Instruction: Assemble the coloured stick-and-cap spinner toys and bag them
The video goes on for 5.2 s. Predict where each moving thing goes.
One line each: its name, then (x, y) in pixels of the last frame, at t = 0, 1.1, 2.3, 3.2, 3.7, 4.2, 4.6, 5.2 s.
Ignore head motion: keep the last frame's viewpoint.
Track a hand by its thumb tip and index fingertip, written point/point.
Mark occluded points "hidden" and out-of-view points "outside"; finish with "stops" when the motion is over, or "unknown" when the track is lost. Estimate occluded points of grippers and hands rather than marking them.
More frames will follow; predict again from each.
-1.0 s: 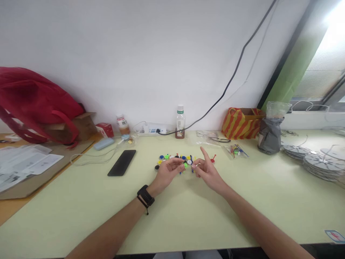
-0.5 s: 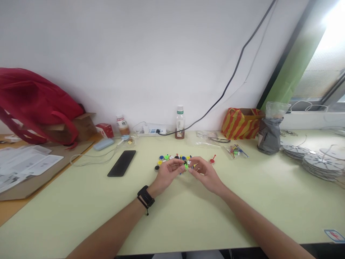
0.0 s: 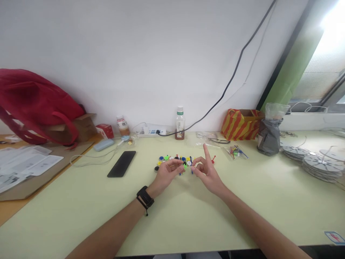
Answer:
green stick-and-cap spinner: (185, 165) (216, 148) hidden (219, 166) stops
white plastic stick: hidden (196, 167) (196, 167) (196, 168) (198, 167) (201, 164) (203, 161) (192, 166)
left hand: (185, 168)/(184, 164) (186, 171)/(187, 168) (188, 179)/(190, 167) (190, 182)/(190, 169) (190, 183)/(191, 172) (189, 181)/(189, 169) (188, 180)/(189, 169) (187, 177)/(188, 169)
right hand: (194, 168)/(194, 152) (216, 151)/(216, 151) (220, 165)/(220, 164) (197, 170)/(194, 168) (200, 165)/(198, 168) (205, 164)/(204, 166) (204, 162)/(199, 158) (194, 170)/(194, 173)

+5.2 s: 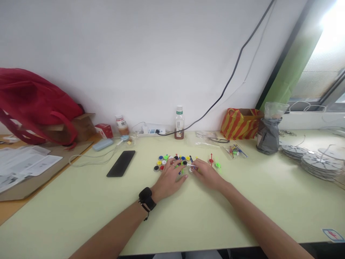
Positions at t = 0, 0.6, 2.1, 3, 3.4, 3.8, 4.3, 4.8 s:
white plastic stick: (191, 165) (191, 168) (188, 170) (188, 174) (188, 171) (188, 168) (187, 167) (187, 170)
white round cap: (189, 163) (186, 170) (186, 170) (188, 172) (186, 168) stops
left hand: (186, 176)/(188, 168) (189, 175)/(189, 168) (187, 174)/(189, 170) (189, 174)/(190, 170) (186, 170)/(185, 166) stops
right hand: (193, 169)/(194, 172) (190, 169)/(187, 168) (192, 168)/(193, 170) (194, 165)/(192, 162) (195, 164)/(193, 159) (193, 166)/(192, 151) (195, 160)/(201, 173) (190, 169)/(189, 161)

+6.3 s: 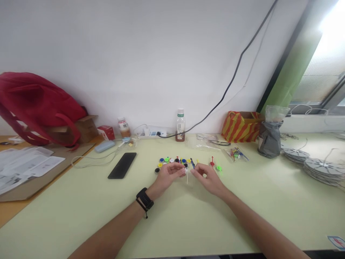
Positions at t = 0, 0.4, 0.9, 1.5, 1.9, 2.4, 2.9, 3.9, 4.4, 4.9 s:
white plastic stick: (187, 173) (188, 174) (188, 172) (199, 165) (207, 161) hidden hidden hidden (206, 161) (206, 161)
white round cap: (187, 170) (187, 171) (187, 171) (198, 164) (208, 162) hidden hidden hidden (207, 162) (207, 162)
black plastic stick: (193, 163) (193, 163) (193, 163) (193, 163) (193, 163) (193, 163) (197, 164) (194, 172) (193, 171) (190, 173)
black round cap: (185, 165) (185, 165) (185, 165) (185, 165) (185, 165) (190, 175) (188, 177) (185, 171) stops
left hand: (186, 171)/(185, 168) (186, 171)/(186, 168) (187, 172)/(186, 169) (185, 170)/(185, 167) (189, 183)/(192, 169) (188, 182)/(194, 176) (189, 180)/(190, 176) (191, 180)/(189, 168) (191, 179)/(192, 172) (189, 177)/(191, 171)
right hand: (192, 170)/(198, 179) (191, 175)/(188, 166) (191, 170)/(194, 177) (197, 164)/(197, 166) (210, 164)/(208, 162) (198, 168)/(193, 167) (200, 163)/(200, 165) (195, 169)/(198, 170) (189, 175)/(191, 173) (190, 176)/(191, 173)

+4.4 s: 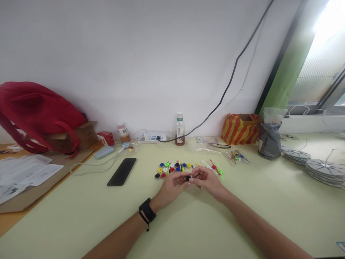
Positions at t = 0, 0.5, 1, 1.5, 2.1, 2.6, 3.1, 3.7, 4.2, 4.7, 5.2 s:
black plastic stick: (194, 176) (191, 178) (189, 179) (186, 181) (185, 182) (185, 183) (191, 182) (189, 177) stops
left hand: (192, 184)/(193, 177) (191, 183)/(192, 176) (191, 182)/(192, 175) (190, 182)/(192, 176) (191, 184)/(191, 180) (191, 185)/(190, 183) (191, 182)/(191, 174) (187, 177)/(186, 173) (189, 178)/(188, 174) (188, 176)/(187, 173) (187, 176)/(186, 173)
right hand: (190, 181)/(192, 178) (191, 181)/(192, 179) (192, 181)/(192, 180) (190, 181)/(191, 182) (192, 177)/(192, 176) (192, 178)/(192, 176) (195, 172)/(194, 164) (192, 176)/(201, 188) (191, 178)/(191, 174) (193, 177)/(191, 163) (190, 179)/(193, 180)

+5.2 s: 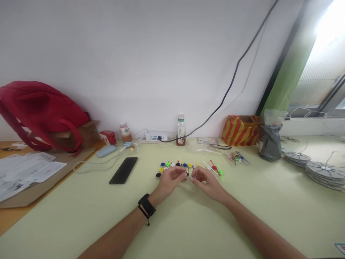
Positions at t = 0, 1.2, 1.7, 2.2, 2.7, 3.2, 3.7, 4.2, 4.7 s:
black plastic stick: (189, 176) (201, 163) (203, 168) stops
black round cap: (188, 174) (203, 166) (207, 170) hidden hidden hidden hidden hidden hidden
blue plastic stick: (194, 172) (194, 172) (194, 172) (196, 181) (192, 174) (197, 172) stops
left hand: (188, 175)/(187, 172) (193, 189)/(195, 178) (197, 197)/(201, 187) (191, 189)/(194, 185) (189, 181)/(190, 174) (189, 186)/(191, 179) (189, 187)/(191, 178) (189, 187)/(191, 178) (190, 185)/(192, 174)
right hand: (191, 178)/(193, 179) (202, 167)/(204, 170) (206, 171)/(202, 169) (198, 183)/(196, 184) (197, 175)/(195, 177) (197, 172)/(195, 171) (196, 170)/(189, 165) (195, 171)/(188, 166) (202, 173)/(198, 177)

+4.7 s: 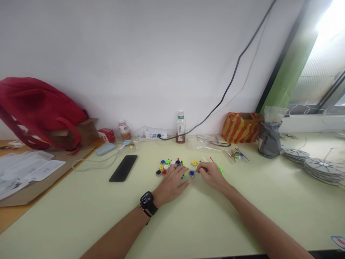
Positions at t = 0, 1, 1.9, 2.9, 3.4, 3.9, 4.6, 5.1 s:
blue plastic stick: (197, 171) (191, 171) (191, 173) (192, 180) (190, 172) (190, 173) (196, 169) (205, 165)
blue round cap: (192, 173) (186, 171) (187, 172) (192, 177) (188, 172) (189, 173) (195, 169) (208, 167)
left hand: (190, 183)/(192, 171) (190, 177)/(189, 169) (190, 176)/(191, 170) (192, 180)/(193, 178) (189, 174)/(188, 169) (190, 175)/(188, 170) (191, 178)/(189, 168) (188, 176)/(189, 177)
right hand: (202, 171)/(197, 174) (194, 173)/(194, 176) (193, 172)/(194, 173) (195, 170)/(193, 167) (197, 172)/(199, 152) (193, 174)/(196, 176) (196, 170)/(196, 169) (210, 171)/(207, 170)

